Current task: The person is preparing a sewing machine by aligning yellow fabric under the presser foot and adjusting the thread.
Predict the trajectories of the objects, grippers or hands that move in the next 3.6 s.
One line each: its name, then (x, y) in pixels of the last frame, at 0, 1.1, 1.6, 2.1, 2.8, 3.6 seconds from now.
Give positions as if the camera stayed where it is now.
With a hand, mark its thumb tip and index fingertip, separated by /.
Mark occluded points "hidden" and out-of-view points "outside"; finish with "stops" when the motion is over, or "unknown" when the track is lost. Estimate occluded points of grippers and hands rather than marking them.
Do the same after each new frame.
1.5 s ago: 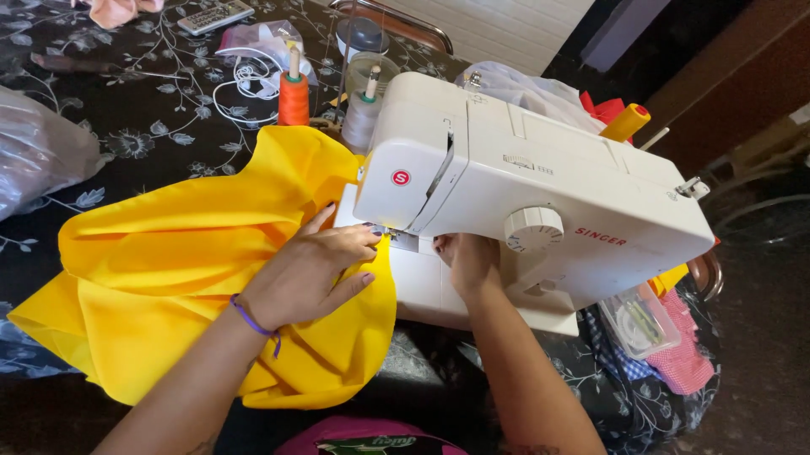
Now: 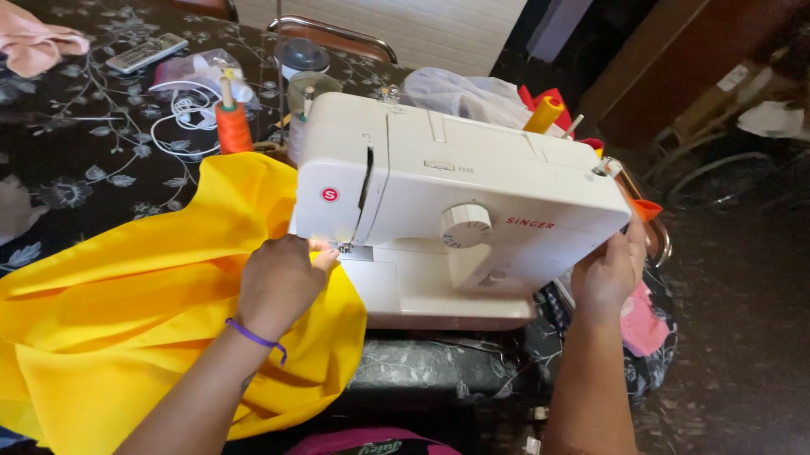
yellow fabric: (171, 303) (144, 310) (96, 316) (126, 329) (141, 316) (161, 298)
left hand: (332, 251)/(320, 258) (321, 324)/(329, 331) (294, 369)/(290, 381) (277, 219)/(279, 227) (292, 189)/(293, 188) (341, 267)/(341, 265)
right hand: (606, 220)/(613, 193) (604, 188)/(579, 187) (664, 240)/(672, 233) (316, 273)/(296, 272) (303, 264)/(284, 265) (350, 270)/(347, 278)

